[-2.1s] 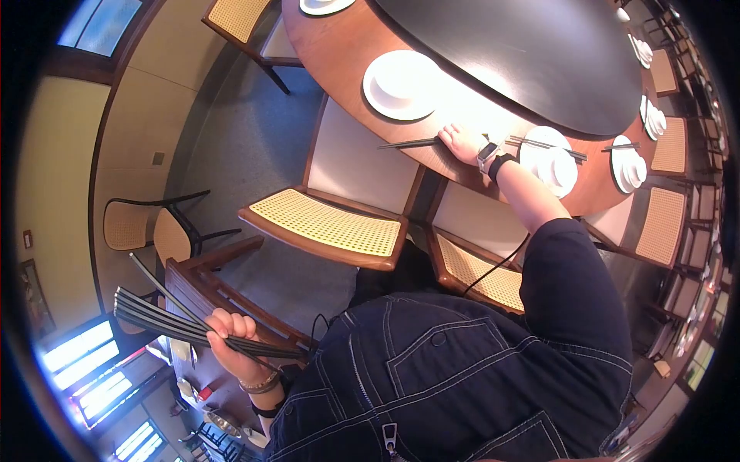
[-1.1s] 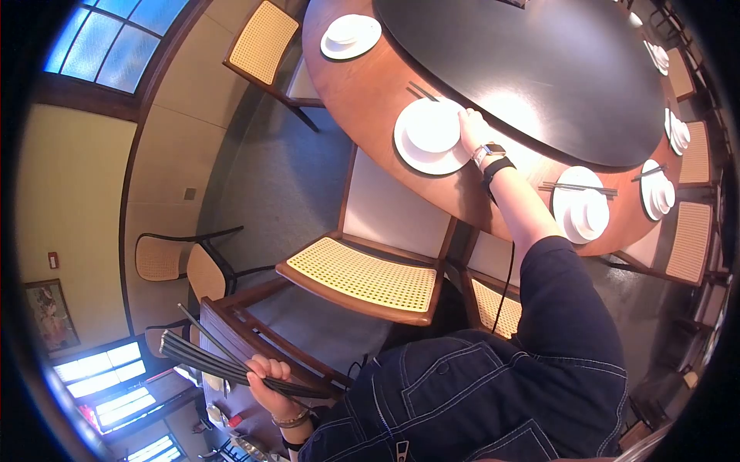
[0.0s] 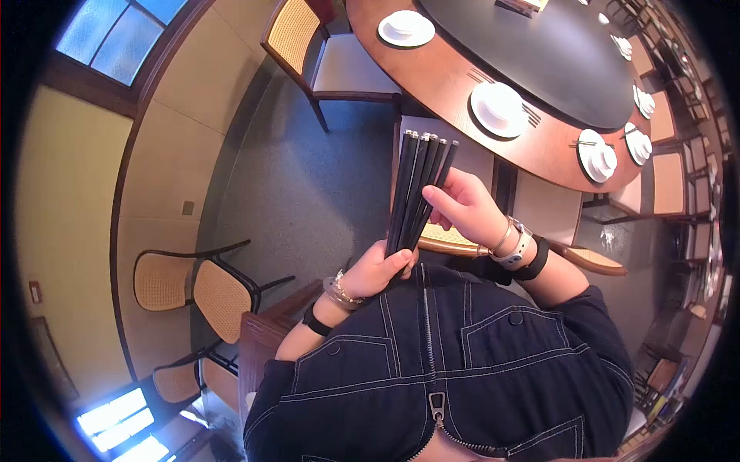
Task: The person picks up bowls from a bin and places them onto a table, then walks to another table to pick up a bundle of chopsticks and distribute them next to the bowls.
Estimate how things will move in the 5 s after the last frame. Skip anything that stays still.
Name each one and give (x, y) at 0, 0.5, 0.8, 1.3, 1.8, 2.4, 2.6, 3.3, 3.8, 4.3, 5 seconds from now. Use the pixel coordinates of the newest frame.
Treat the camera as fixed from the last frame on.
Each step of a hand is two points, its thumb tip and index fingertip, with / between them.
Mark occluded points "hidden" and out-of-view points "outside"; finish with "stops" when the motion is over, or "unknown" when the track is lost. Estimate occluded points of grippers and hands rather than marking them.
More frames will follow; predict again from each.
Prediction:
bundle of black chopsticks: (409, 202) (332, 178) (264, 128) (205, 85) (252, 54) outside outside outside outside outside (176, 42)
small set of black chopsticks: (435, 194) (403, 185) (337, 143) (251, 88) (278, 84) (424, 25) stops
left hand: (411, 252)/(410, 261) (344, 208)/(341, 230) (270, 152)/(268, 174) (195, 105)/(196, 120) (233, 72)/(231, 81) outside outside outside outside outside (172, 48)/(174, 52)
right hand: (425, 192)/(419, 191) (392, 164)/(392, 159) (325, 115)/(329, 117) (233, 74)/(243, 71) (272, 76)/(264, 71) (432, 28)/(433, 24) (429, 29)/(430, 25) (427, 31)/(428, 23) (417, 31)/(426, 29) outside (173, 29)/(175, 30)

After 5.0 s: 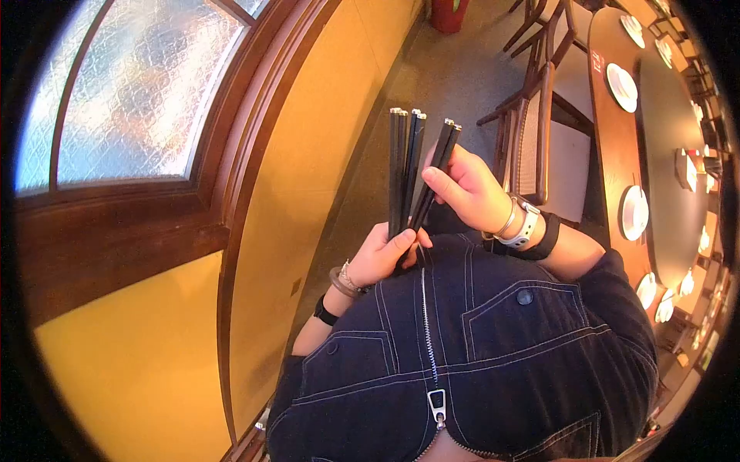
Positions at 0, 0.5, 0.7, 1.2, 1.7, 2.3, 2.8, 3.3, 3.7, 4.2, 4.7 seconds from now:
bundle of black chopsticks: (402, 185) (451, 11) outside outside outside outside outside outside outside outside outside
small set of black chopsticks: (431, 179) (485, 4) outside outside (636, 49) (634, 99) (632, 93) stops
left hand: (414, 229)/(424, 243) (457, 38)/(461, 54) outside/(502, 4) outside outside outside unknown
right hand: (427, 173)/(424, 167) outside outside outside (635, 58)/(636, 58) (631, 113)/(632, 110) (630, 109)/(633, 108) (632, 106)/(633, 104) (633, 108)/(633, 104) (638, 110)/(646, 107) outside

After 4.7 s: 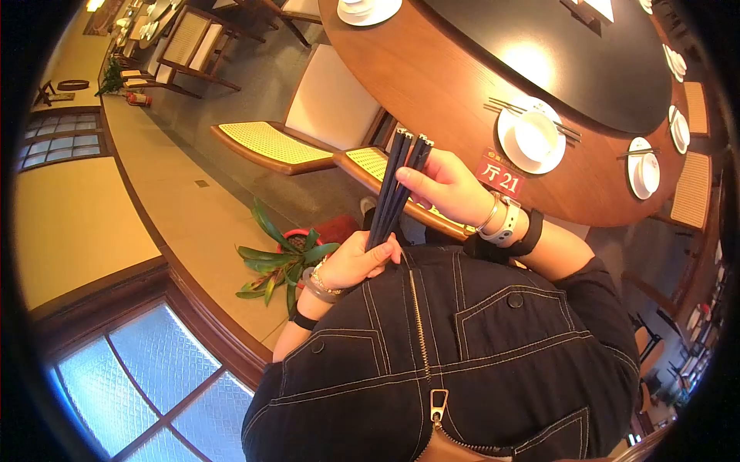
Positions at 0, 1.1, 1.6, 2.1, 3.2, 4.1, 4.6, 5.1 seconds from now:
bundle of black chopsticks: (387, 194) (201, 154) (216, 142) (217, 140) (185, 167) (206, 134) (367, 109) (409, 173)
small set of black chopsticks: (405, 187) (323, 20) outside outside outside stops
left hand: (392, 244)/(393, 261) (212, 156)/(221, 163) (229, 146)/(241, 152) (231, 145)/(240, 151) (200, 190)/(210, 201) (214, 182)/(222, 193) (302, 150)/(308, 160) (297, 106)/(310, 109)
right hand: (402, 176)/(393, 173) (347, 29)/(331, 18) (398, 12)/(398, 6) (395, 3)/outside (176, 168)/(177, 161) (178, 123)/(190, 134) (327, 84)/(328, 116) (427, 147)/(406, 168)

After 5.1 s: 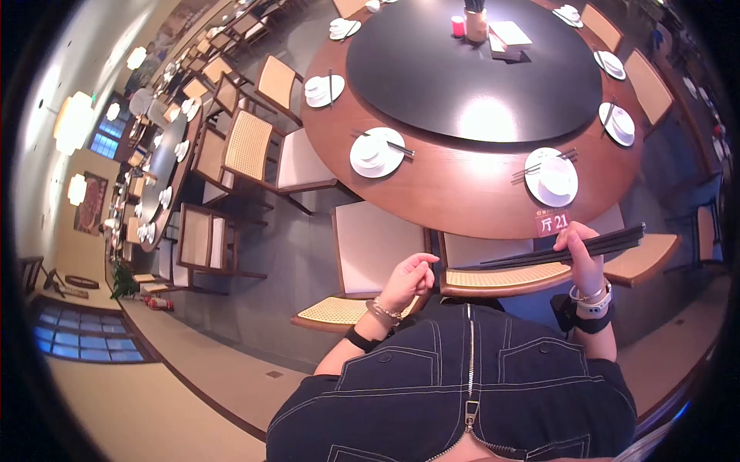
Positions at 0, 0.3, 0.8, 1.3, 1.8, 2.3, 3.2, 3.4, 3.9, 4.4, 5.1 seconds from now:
bundle of black chopsticks: (567, 251) (575, 290) (665, 342) (698, 332) hidden hidden hidden hidden hidden (668, 43) outside
left hand: (427, 264)/(435, 261) (446, 286)/(454, 284) (549, 314)/(550, 308) (637, 320)/(638, 314) (687, 302)/(688, 300) (718, 268)/(718, 268) unknown
right hand: (570, 232)/(560, 251) (580, 272)/(570, 289) (674, 332)/(660, 339) (704, 323)/(696, 330) unknown

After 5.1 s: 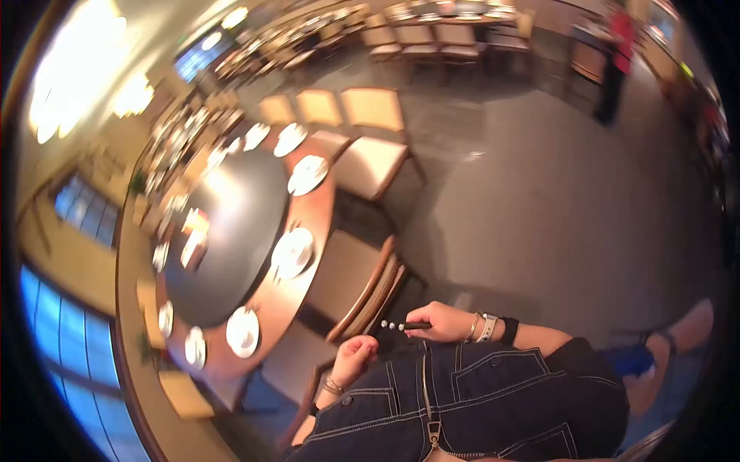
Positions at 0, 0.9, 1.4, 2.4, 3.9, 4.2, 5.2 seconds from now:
bundle of black chopsticks: (409, 326) (662, 205) (703, 188) hidden hidden hidden hidden
left hand: (369, 343)/(376, 346) (646, 170)/(643, 170) (696, 188)/(698, 184) unknown
right hand: (409, 336)/(413, 333) (660, 199)/(659, 209) (704, 193)/(704, 190) unknown

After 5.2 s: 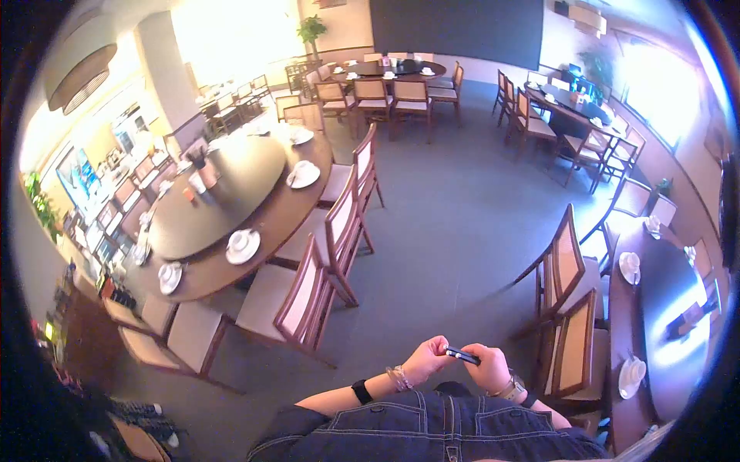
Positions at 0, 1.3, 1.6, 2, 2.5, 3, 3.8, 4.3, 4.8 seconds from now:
bundle of black chopsticks: (464, 356) (444, 95) (413, 78) (377, 76) (344, 68) (326, 65) (290, 73) (269, 73) (259, 75)
left hand: (455, 359)/(444, 353) (428, 97)/(422, 97) (406, 82)/(401, 82) (372, 78)/(368, 79) (338, 72)/(337, 73) (321, 66)/(319, 66) (289, 73)/(288, 74) (269, 75)/(268, 75) (259, 75)/(259, 76)
right hand: (466, 358)/(465, 352) (440, 97)/(442, 97) (412, 78)/(413, 78) (377, 76)/(377, 76) (343, 68)/(346, 69) (324, 66)/(325, 66) (290, 73)/(290, 73) (270, 72)/(270, 72) (260, 74)/(260, 74)

